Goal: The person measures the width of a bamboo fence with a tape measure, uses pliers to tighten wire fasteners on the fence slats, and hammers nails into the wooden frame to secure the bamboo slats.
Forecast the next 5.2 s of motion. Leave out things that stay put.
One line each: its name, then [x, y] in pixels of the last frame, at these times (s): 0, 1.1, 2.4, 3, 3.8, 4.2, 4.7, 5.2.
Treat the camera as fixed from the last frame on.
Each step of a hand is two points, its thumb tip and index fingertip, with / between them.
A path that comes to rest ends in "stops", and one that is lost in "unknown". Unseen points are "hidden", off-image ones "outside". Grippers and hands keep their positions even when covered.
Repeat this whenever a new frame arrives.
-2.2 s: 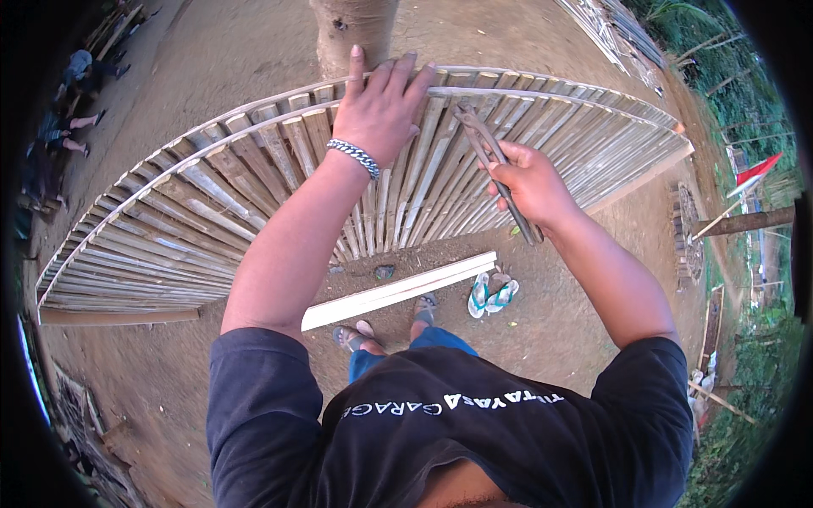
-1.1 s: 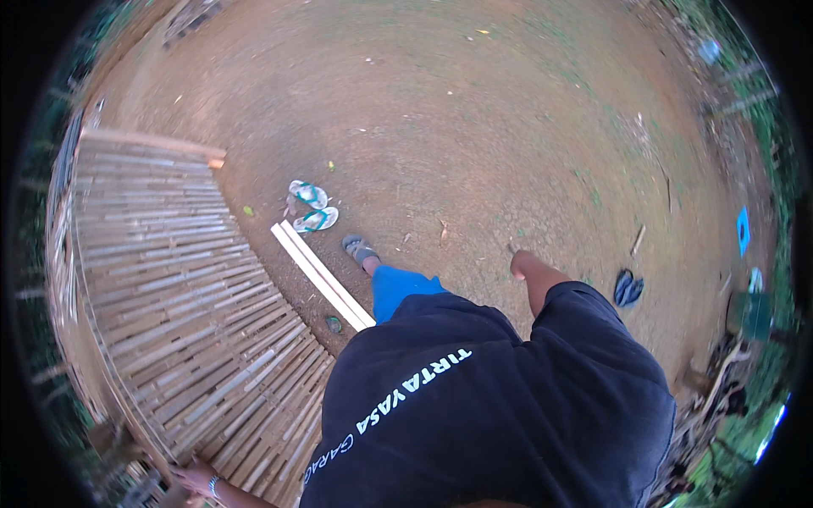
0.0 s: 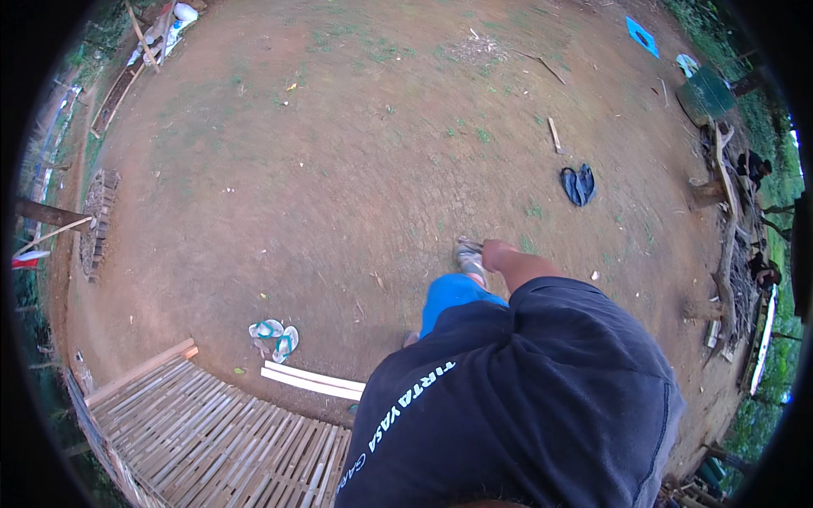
long metal pliers: [471, 245] [430, 144] [504, 184] [480, 254] [337, 448] outside outside outside
wooden-handled hatchet hammer: [555, 136] [555, 136] [539, 139] [481, 185] [295, 396] [262, 423] [263, 489] outside
left hand: [282, 421]/[259, 417] [442, 130]/[436, 140] [514, 181]/[513, 191] [452, 242]/[459, 250] [326, 444]/[330, 437] outside outside outside
right hand: [486, 265]/[486, 255] [486, 141]/[477, 129] [541, 148]/[540, 147] [485, 194]/[471, 199] [306, 356]/[293, 362] [254, 397]/[246, 402] [252, 468]/[248, 475] [251, 505]/outside

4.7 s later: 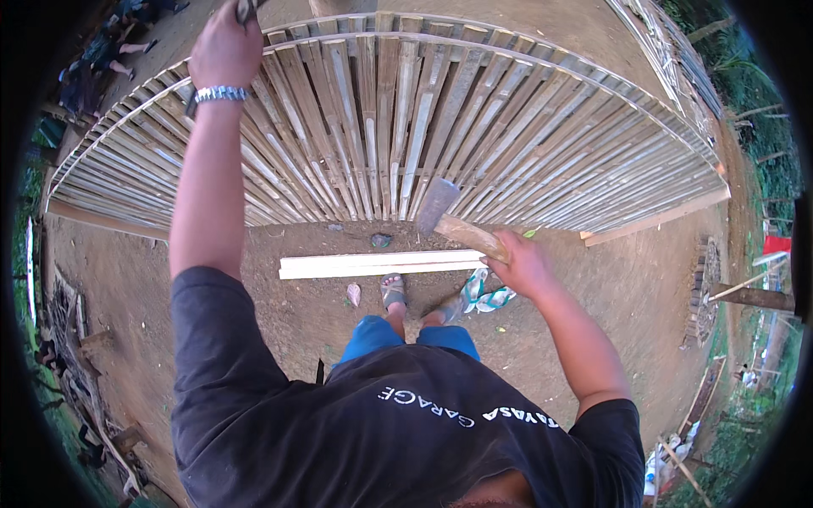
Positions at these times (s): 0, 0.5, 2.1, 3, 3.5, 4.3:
long metal pliers: [239, 20] [191, 72] [189, 78] [184, 82] stops
wooden-handled hatchet hammer: [466, 232] [440, 119] [452, 137] [432, 87] [437, 70] [455, 95]
left hand: [247, 13]/[233, 12] [267, 1]/[258, 2] stops
right hand: [486, 258]/[495, 234] [496, 162]/[478, 128] [506, 183]/[500, 161] [508, 136]/[498, 107] [509, 129]/[499, 101] [545, 114]/[507, 83]

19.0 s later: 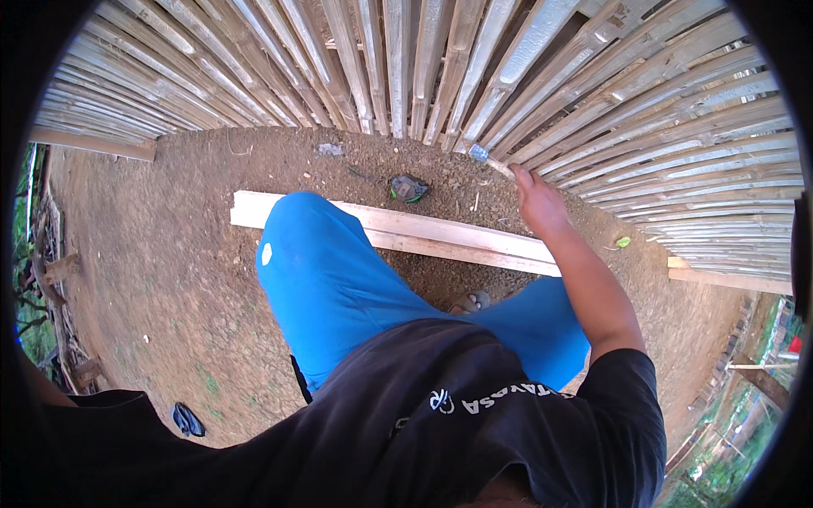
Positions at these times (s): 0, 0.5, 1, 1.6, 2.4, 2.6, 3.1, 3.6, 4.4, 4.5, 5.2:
wooden-handled hatchet hammer: [497, 165] [490, 177] [495, 181] [505, 184] [534, 205] [516, 193] [536, 210] [511, 185] [515, 179] stops
right hand: [522, 189]/[515, 168] [519, 197]/[510, 178] [511, 203]/[509, 182] [501, 209]/[507, 200] [505, 207]/[515, 198] [504, 209]/[510, 204] [503, 209]/[508, 204] [508, 209]/[509, 206] [511, 201]/[511, 201] stops

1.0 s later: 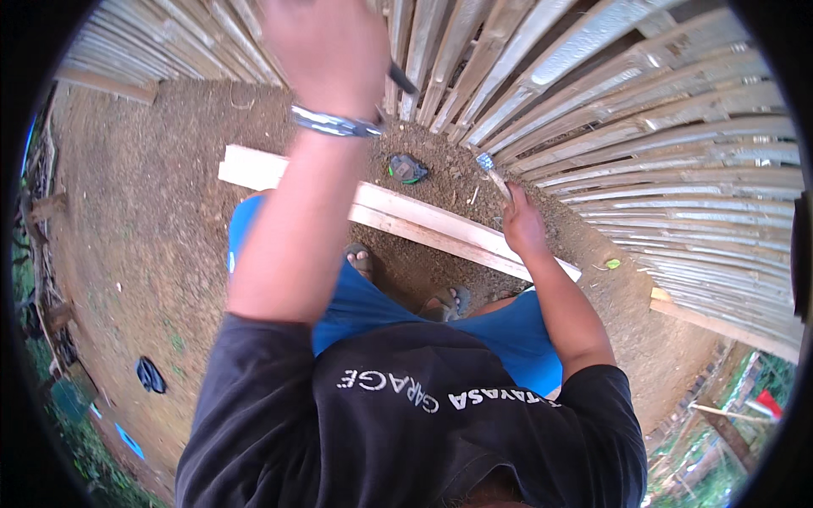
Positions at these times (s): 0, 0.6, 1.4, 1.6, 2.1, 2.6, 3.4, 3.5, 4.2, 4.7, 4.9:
wooden-handled hatchet hammer: [497, 179] [507, 185] [533, 211] [516, 196] [534, 217] [512, 186] stops
right hand: [509, 205]/[511, 183] [497, 209]/[506, 200] [503, 208]/[514, 200] [501, 210]/[508, 206] [500, 209]/[506, 205] [505, 210]/[506, 207] [510, 202]/[509, 203] stops

